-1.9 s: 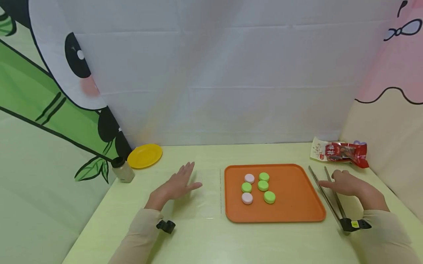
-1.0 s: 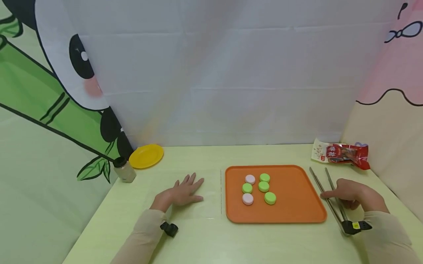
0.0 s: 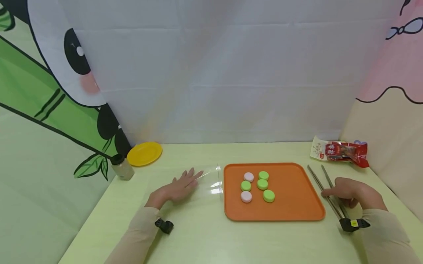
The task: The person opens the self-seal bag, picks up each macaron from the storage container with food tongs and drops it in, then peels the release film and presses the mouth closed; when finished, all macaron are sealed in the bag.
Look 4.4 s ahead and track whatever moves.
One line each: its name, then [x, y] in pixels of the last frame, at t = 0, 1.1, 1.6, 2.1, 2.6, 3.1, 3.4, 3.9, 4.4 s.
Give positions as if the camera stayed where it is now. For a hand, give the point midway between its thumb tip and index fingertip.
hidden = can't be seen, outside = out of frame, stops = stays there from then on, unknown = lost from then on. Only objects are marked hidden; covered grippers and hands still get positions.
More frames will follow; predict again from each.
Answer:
metal food tongs: [330, 195] [329, 187] [306, 164] [297, 172] [291, 178] [290, 179] [290, 178] [287, 175] [266, 176]
green macaron: [263, 175] [263, 175] [263, 175] [263, 175] [263, 175] [263, 175] [263, 176] [261, 171] [240, 173]
right hand: [321, 193] [322, 186] [307, 171] [300, 181] [294, 185] [291, 185] [291, 184] [291, 181] [270, 181]

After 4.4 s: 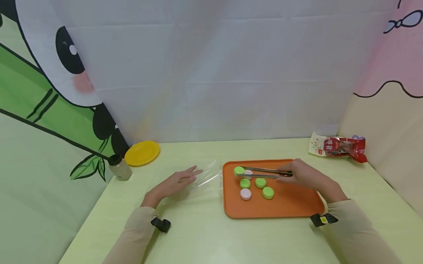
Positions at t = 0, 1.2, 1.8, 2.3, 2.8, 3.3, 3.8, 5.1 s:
metal food tongs: [265, 173] [205, 178] [194, 179] [194, 180] [201, 179] [254, 174] [276, 173] [273, 173]
right hand: [269, 179] [216, 180] [201, 184] [199, 184] [211, 185] [259, 181] [280, 179] [277, 179]

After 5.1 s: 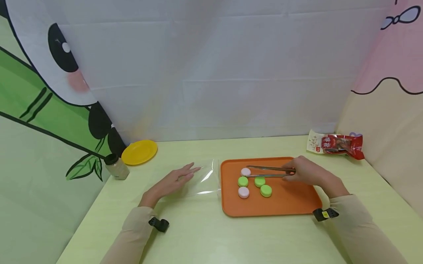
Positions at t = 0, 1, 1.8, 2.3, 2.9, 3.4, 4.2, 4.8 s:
metal food tongs: [270, 172] [267, 171] [263, 166] [232, 173] [204, 173] [197, 173] stops
pink macaron: [245, 172] [245, 171] [240, 165] [211, 175] hidden hidden hidden hidden
right hand: [275, 177] [274, 178] [270, 174] [240, 179] [215, 177] [205, 176] stops

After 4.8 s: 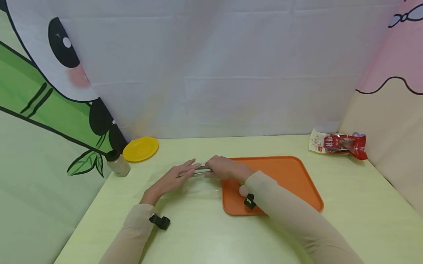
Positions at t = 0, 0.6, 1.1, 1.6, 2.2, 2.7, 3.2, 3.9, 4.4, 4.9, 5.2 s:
metal food tongs: [196, 171] [230, 170] [270, 174] [288, 175] [295, 184] [292, 187] [292, 186] [284, 171] [269, 174] [248, 173] [238, 169]
green macaron: [267, 190] [267, 190] [267, 190] [267, 190] [267, 190] [267, 190] [267, 188] [256, 169] [242, 173] [223, 171] [215, 167]
right hand: [202, 176] [237, 178] [274, 177] [293, 177] [303, 185] [297, 186] [298, 186] [290, 177] [279, 179] [259, 178] [252, 175]

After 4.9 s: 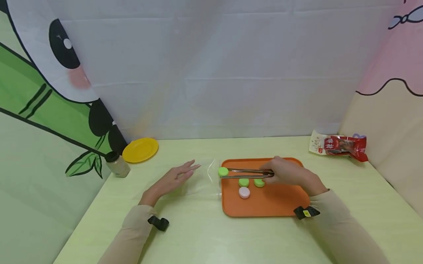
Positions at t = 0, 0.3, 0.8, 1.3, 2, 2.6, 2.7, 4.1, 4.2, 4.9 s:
metal food tongs: [247, 174] [238, 170] [218, 170] [206, 169] [200, 169] [199, 169] [199, 169] [276, 166] [283, 170] [287, 180]
green macaron: [223, 172] [215, 168] [197, 170] hidden hidden hidden hidden hidden hidden hidden
right hand: [259, 179] [251, 176] [228, 175] [218, 172] [208, 173] [205, 172] [206, 173] [280, 175] [286, 175] [292, 182]

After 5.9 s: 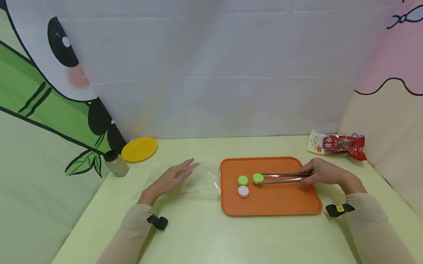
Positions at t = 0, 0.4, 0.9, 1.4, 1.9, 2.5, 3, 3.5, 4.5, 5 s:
metal food tongs: [286, 178] [272, 174] [250, 175] [231, 176] [220, 178] [205, 187] [201, 188] [199, 189] [226, 180] [259, 175]
green macaron: [258, 178] [244, 174] [223, 174] [204, 177] [195, 180] [180, 192] [176, 194] stops
right hand: [290, 180] [277, 178] [257, 179] [238, 181] [230, 181] [219, 188] [212, 191] [209, 191] [235, 184] [263, 177]

